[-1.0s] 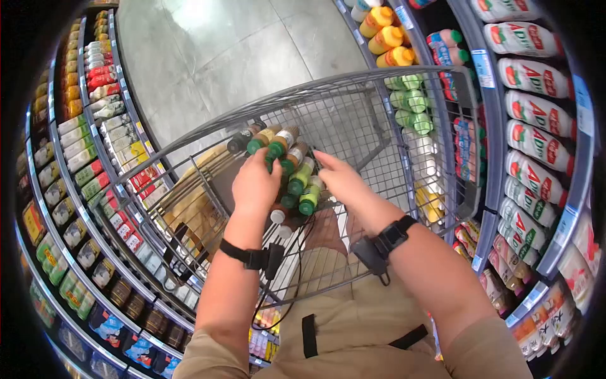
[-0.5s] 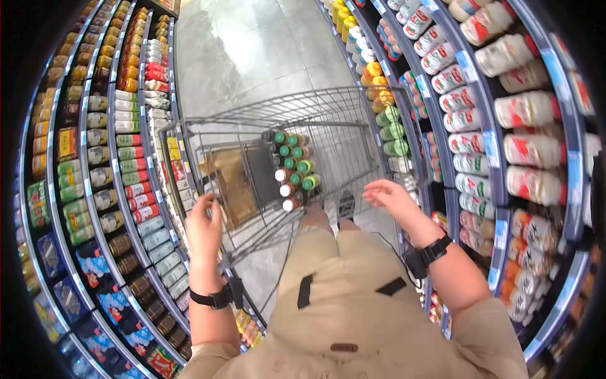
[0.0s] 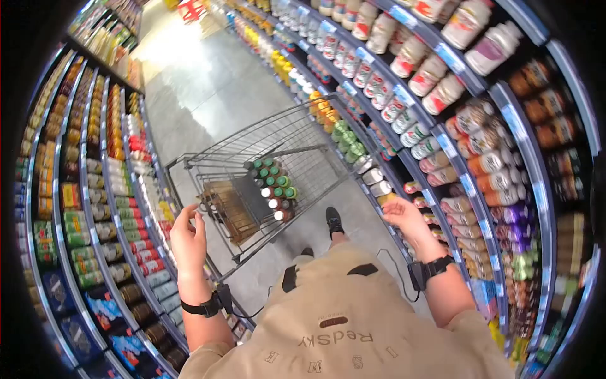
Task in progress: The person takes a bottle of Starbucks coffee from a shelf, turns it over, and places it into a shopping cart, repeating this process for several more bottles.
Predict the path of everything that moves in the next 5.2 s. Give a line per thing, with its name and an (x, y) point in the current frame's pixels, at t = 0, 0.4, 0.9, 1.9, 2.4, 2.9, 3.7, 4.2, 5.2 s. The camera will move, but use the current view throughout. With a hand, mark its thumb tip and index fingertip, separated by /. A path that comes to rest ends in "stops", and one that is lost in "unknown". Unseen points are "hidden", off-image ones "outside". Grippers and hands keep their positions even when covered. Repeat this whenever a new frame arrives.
dark Starbucks coffee bottle with green label and cap: hidden hidden (556, 328) (556, 328) (556, 328) (553, 329) (512, 358) (465, 369) (346, 293)
left hand: (198, 215)/(195, 206) (259, 225)/(262, 217) (397, 265)/(400, 257) (516, 346)/(521, 342) (551, 329)/(562, 321) (548, 332)/(560, 320) (512, 367)/(525, 360) outside (334, 314)/(321, 305)
right hand: (384, 220)/(383, 207) (406, 292)/(410, 283) (434, 344)/(439, 338) (469, 376)/(475, 371) (535, 350)/(549, 342) (541, 345)/(553, 336) (506, 355)/(518, 346) (468, 368)/(470, 356) (381, 290)/(369, 279)

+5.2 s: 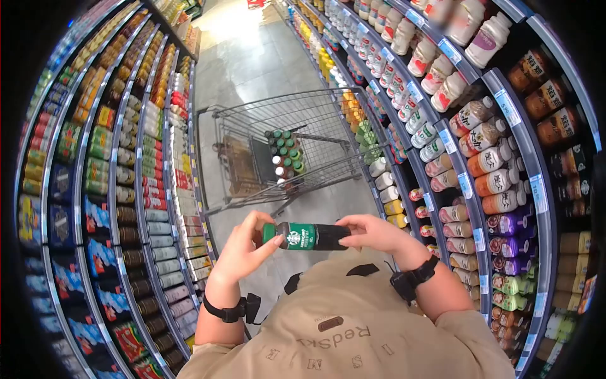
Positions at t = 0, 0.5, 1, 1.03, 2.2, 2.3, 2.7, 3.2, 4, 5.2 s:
dark Starbucks coffee bottle with green label and cap: (305, 237) (309, 169) (309, 155) (310, 155) (306, 160) (306, 160) (306, 160) (306, 160) hidden hidden
left hand: (280, 240)/(271, 226) (296, 158)/(289, 148) (305, 142)/(302, 137) (307, 143)/(303, 139) (303, 152)/(296, 150) (298, 149)/(292, 147) (259, 156)/(254, 152) (245, 117)/(248, 105) (391, 250)/(409, 245) outside
right hand: (340, 244)/(333, 233) (333, 160)/(327, 161) (317, 148)/(319, 154) (316, 149)/(319, 155) (310, 155)/(309, 157) (315, 150)/(314, 152) (355, 142)/(350, 142) (427, 209)/(423, 200) (417, 373)/(419, 367) outside

